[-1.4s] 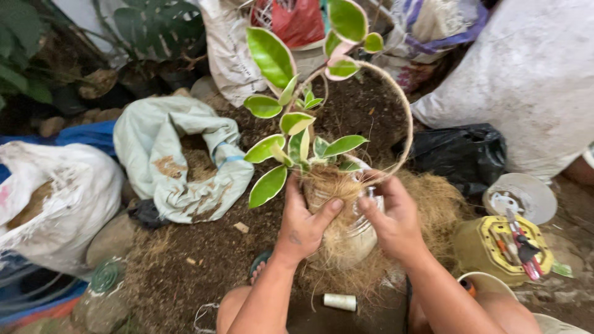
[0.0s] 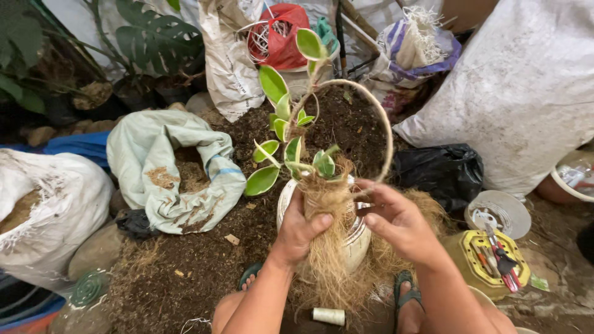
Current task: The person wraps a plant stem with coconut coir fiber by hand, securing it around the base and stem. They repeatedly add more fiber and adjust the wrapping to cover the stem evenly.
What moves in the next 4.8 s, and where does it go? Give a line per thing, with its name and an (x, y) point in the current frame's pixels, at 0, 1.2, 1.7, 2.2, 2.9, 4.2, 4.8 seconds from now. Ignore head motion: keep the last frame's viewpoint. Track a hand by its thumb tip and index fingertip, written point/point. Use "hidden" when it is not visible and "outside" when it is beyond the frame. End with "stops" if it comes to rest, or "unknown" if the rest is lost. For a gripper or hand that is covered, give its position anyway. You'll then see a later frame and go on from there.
variegated hoya plant with coir-wrapped base and hoop: (317, 167) (337, 165) (337, 166) (335, 168) (333, 170) (297, 182) (306, 159)
left hand: (332, 219)/(324, 174) (346, 241)/(329, 178) (349, 226)/(333, 181) (354, 222)/(334, 181) (356, 220)/(341, 187) (331, 202)/(294, 176) (338, 201)/(328, 176)
right hand: (369, 215)/(357, 182) (339, 217)/(350, 176) (370, 212)/(368, 182) (374, 206)/(378, 197) (374, 203)/(374, 186) (389, 187)/(378, 187) (375, 194)/(370, 178)

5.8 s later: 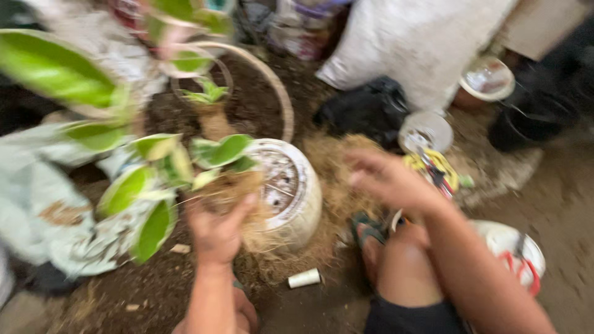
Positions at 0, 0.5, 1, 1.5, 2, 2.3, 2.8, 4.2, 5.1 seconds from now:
variegated hoya plant with coir-wrapped base and hoop: (200, 158) (215, 173) (208, 168) (199, 163) (214, 176) (241, 174) (260, 167) (355, 245) (337, 219)
thin stick spool of thread: (431, 183) (431, 183) (423, 160) (406, 113) (309, 164) (308, 165) (327, 155) (245, 267) (318, 287)
left hand: (252, 198)/(221, 167) (252, 208)/(225, 174) (252, 206)/(224, 177) (238, 212)/(231, 176) (228, 237)/(253, 176) (249, 234)/(288, 184) (275, 228)/(289, 189) (314, 295)/(310, 245) (304, 304)/(304, 225)
right hand: (359, 180)/(354, 159) (440, 181)/(441, 177) (439, 169)/(441, 167) (417, 120)/(398, 110) (331, 157)/(317, 153) (326, 159)/(311, 156) (332, 156)/(323, 144) (285, 257)/(275, 237) (352, 192)/(345, 200)

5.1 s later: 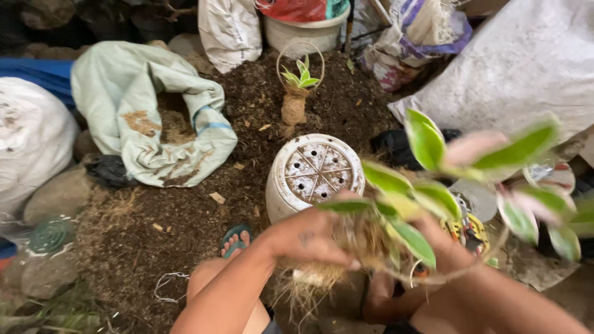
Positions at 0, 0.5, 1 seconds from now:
variegated hoya plant with coir-wrapped base and hoop: (408, 213) (361, 166) (408, 250)
thin stick spool of thread: (390, 252) (402, 273) (350, 205)
left hand: (354, 271)/(371, 209) (338, 222)/(324, 173) (359, 287)/(363, 233)
right hand: (401, 206)/(391, 211) (404, 284)/(402, 272) (375, 219)/(354, 206)

